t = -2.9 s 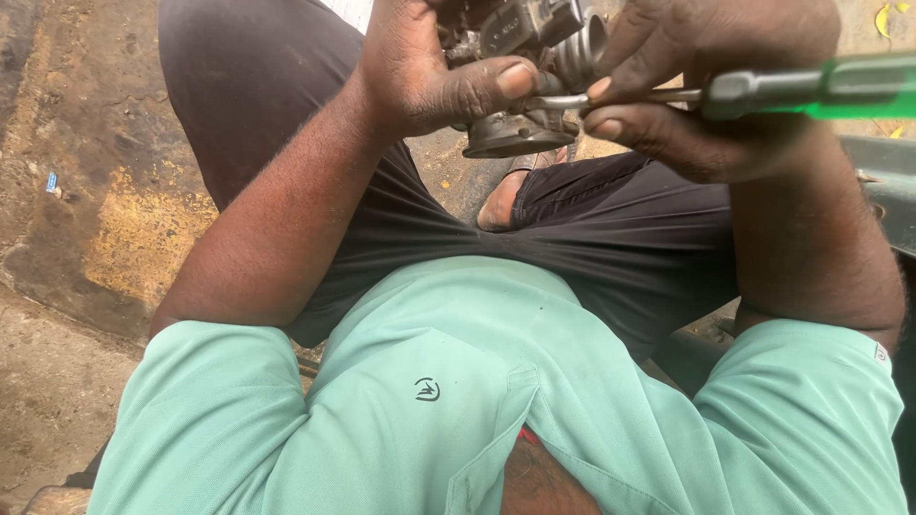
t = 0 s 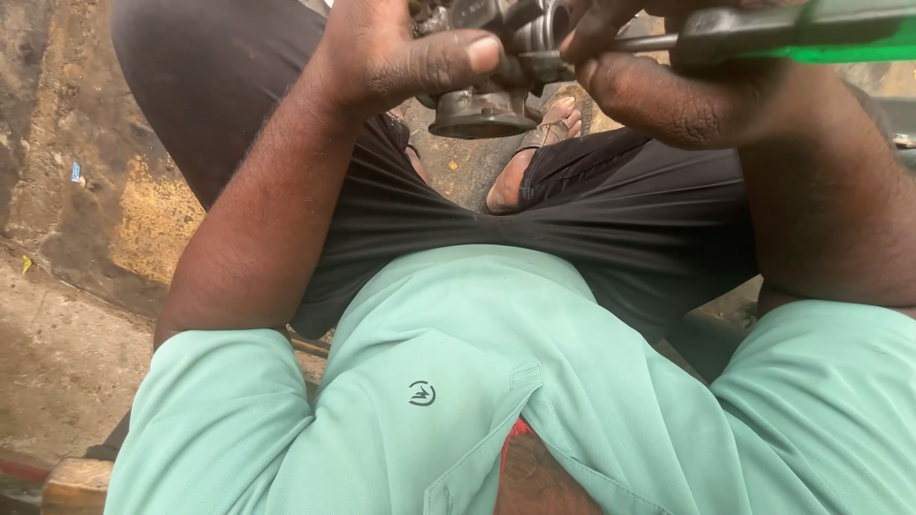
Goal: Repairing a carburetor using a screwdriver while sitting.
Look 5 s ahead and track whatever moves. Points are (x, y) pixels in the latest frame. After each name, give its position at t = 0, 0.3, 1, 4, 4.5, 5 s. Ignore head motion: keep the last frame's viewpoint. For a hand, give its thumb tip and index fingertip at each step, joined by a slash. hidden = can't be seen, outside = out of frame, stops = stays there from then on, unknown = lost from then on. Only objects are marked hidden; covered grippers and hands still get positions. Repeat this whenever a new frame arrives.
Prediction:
metal carburetor: (484, 54) (485, 52) (484, 54) hidden hidden (480, 26)
large green-handled screwdriver: (723, 39) (724, 44) (729, 46) (683, 85) (671, 61) (678, 84)
left hand: (482, 66)/(494, 17) (481, 51)/(500, 16) (490, 35)/(512, 32) unknown
right hand: (597, 72)/(592, 57) (597, 54)/(586, 16) (606, 65)/(588, 45) (548, 89)/(560, 84) (556, 79)/(564, 79) (548, 79)/(563, 78)

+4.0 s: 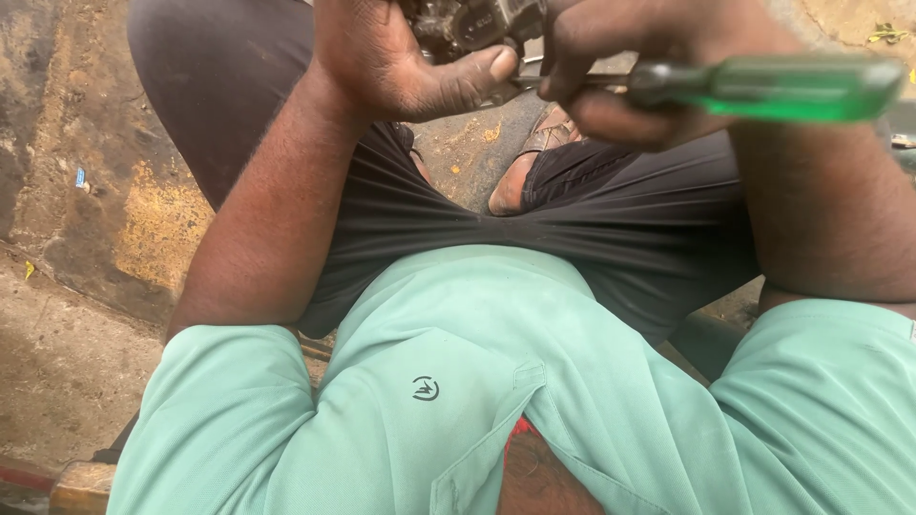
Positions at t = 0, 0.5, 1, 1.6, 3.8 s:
metal carburetor: hidden hidden (475, 28) (476, 38) (506, 45)
large green-handled screwdriver: (680, 83) (667, 59) (675, 83) (673, 93) (760, 107)
right hand: (544, 89)/(556, 84) (553, 80)/(561, 79) (544, 79)/(559, 78) (535, 81)/(544, 73) (768, 95)/(757, 64)

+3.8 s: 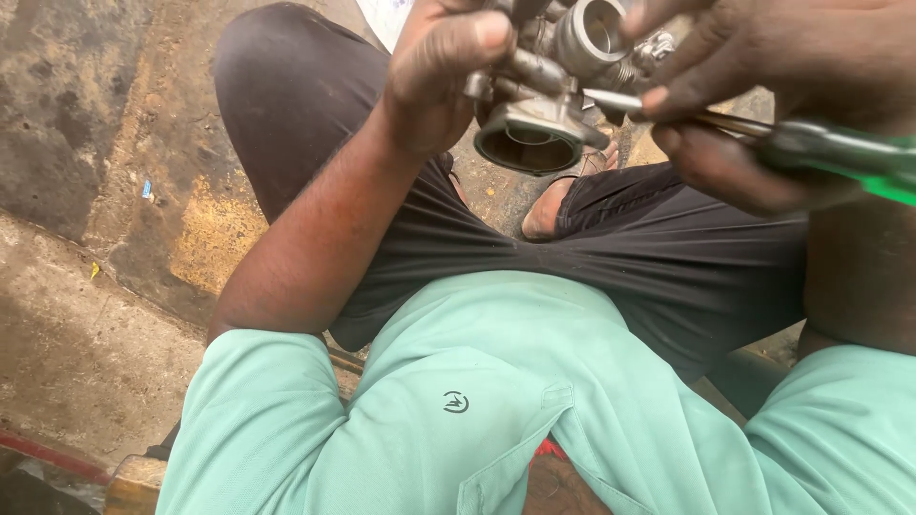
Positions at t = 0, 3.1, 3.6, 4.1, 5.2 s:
metal carburetor: (551, 74) (795, 200) (531, 83) (473, 76) (502, 97)
large green-handled screwdriver: (801, 143) hidden (708, 64) hidden (708, 109)
left hand: (507, 59)/outside (862, 180)/(806, 232) (512, 27)/(542, 22) (463, 5)/(513, 72) (435, 25)/(505, 66)
right hand: (811, 132)/(800, 102) (873, 249)/(910, 246) (620, 74)/(629, 74) (567, 63)/(557, 57) (589, 109)/(591, 109)

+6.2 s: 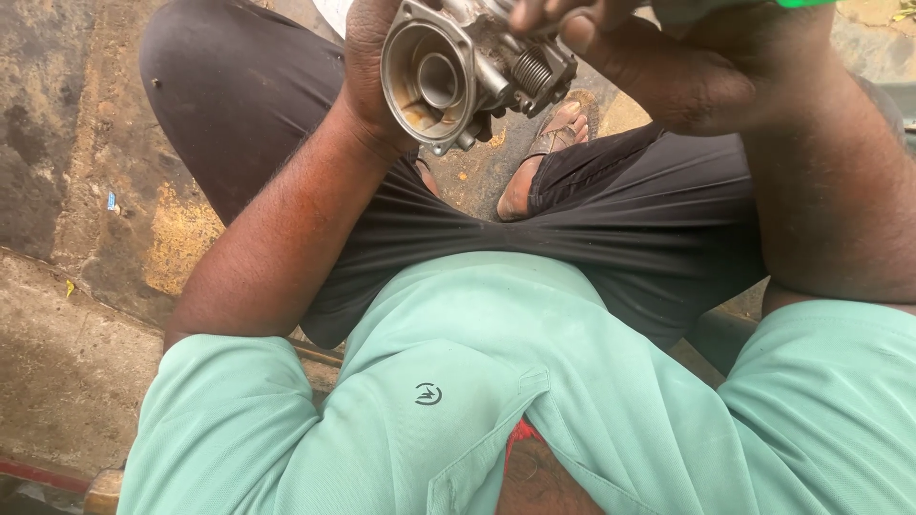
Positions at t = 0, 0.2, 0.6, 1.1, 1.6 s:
metal carburetor: (472, 64) (464, 62) (463, 72) (456, 73) (454, 59)
large green-handled screwdriver: (723, 7) (716, 7) (761, 26) (660, 99) (661, 102)
left hand: outside/(488, 31) outside/(496, 38) outside/(474, 3) (401, 20)/(450, 2) (389, 16)/(442, 1)
right hand: (600, 35)/(581, 30) (624, 31)/(610, 37) (606, 48)/(599, 45) (545, 86)/(554, 63) (550, 107)/(546, 63)

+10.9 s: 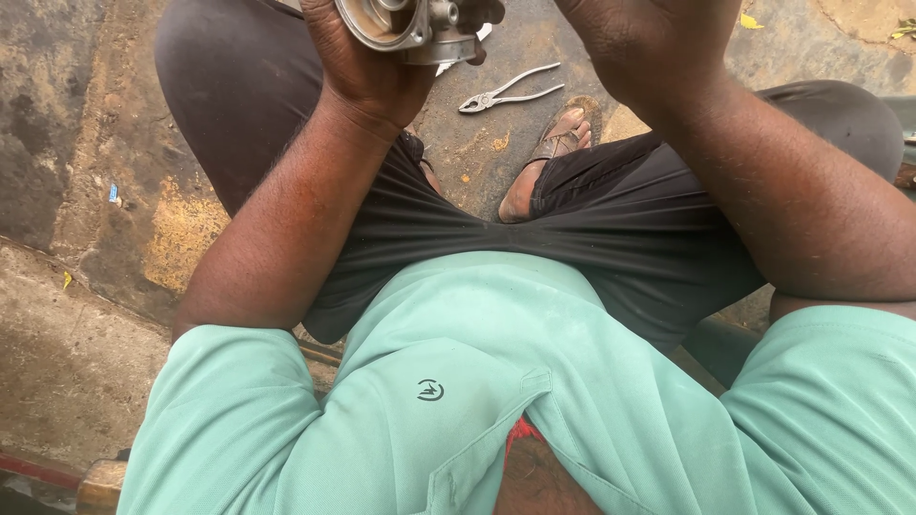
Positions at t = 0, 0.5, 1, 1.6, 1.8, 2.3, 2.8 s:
metal carburetor: (418, 23) (416, 18) (402, 19) (410, 28) (407, 22) (403, 23) (393, 27)
large green-handled screwdriver: hidden (667, 5) (625, 15) (634, 35) (632, 20) (600, 63) (573, 89)

